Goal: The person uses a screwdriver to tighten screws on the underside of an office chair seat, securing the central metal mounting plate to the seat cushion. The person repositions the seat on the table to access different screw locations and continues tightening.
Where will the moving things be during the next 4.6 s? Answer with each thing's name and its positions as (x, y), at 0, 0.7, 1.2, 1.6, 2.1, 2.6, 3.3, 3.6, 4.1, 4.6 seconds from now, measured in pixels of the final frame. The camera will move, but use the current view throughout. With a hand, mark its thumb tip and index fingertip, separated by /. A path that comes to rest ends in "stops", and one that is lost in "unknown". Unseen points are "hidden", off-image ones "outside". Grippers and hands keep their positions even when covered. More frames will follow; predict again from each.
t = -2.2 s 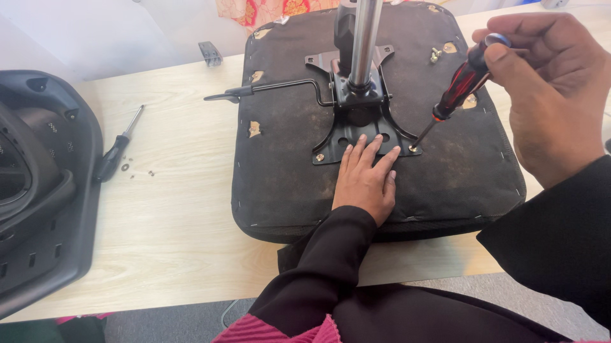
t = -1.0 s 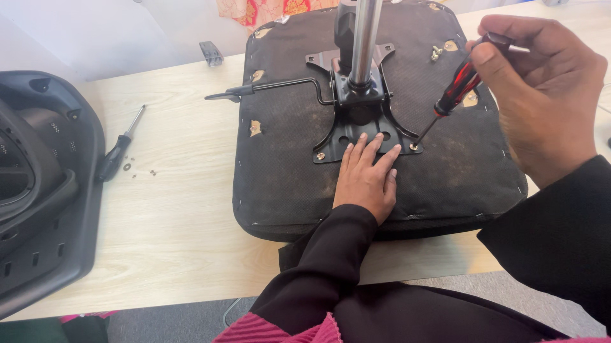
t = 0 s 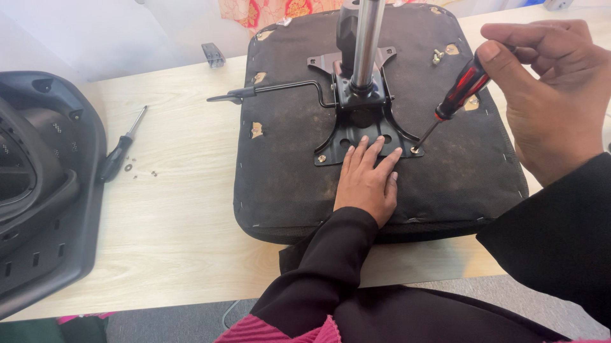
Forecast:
right hand: (483, 54)/(489, 41) (498, 50)/(500, 38) (512, 40)/(496, 27) (489, 57)/(497, 38) (507, 49)/(498, 38) (519, 40)/(511, 28) (520, 45)/(505, 31) (488, 57)/(506, 40) (522, 52)/(512, 34) (511, 52)/(513, 33)

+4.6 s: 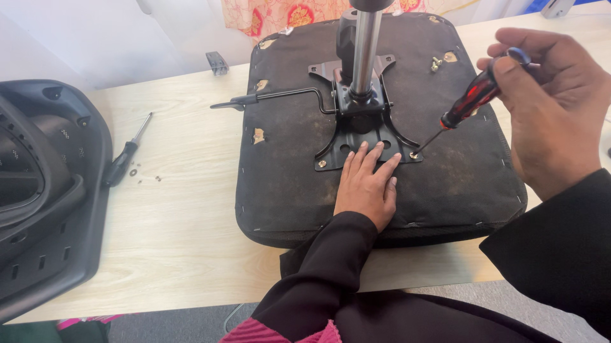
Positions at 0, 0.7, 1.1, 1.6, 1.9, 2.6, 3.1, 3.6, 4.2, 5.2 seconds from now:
right hand: (506, 63)/(508, 45) (503, 71)/(536, 45) (493, 72)/(502, 52) (503, 67)/(520, 49) (508, 64)/(522, 44) (516, 65)/(520, 47) (508, 61)/(521, 47) (496, 70)/(515, 45) (496, 69)/(508, 51) (497, 72)/(515, 50)

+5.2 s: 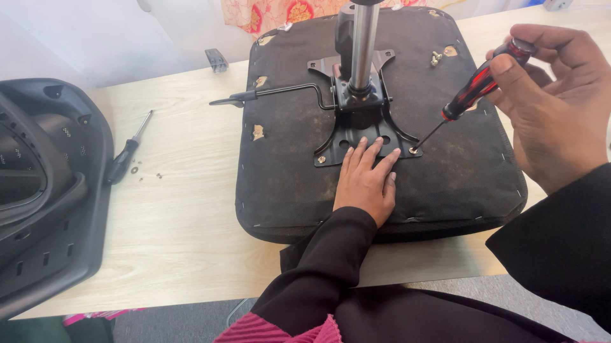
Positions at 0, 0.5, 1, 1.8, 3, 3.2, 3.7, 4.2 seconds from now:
right hand: (499, 66)/(518, 43) (512, 54)/(525, 33) (521, 58)/(524, 38) (538, 53)/(530, 36) (525, 58)/(523, 38) (509, 56)/(518, 39) (522, 53)/(528, 34) (528, 54)/(525, 37)

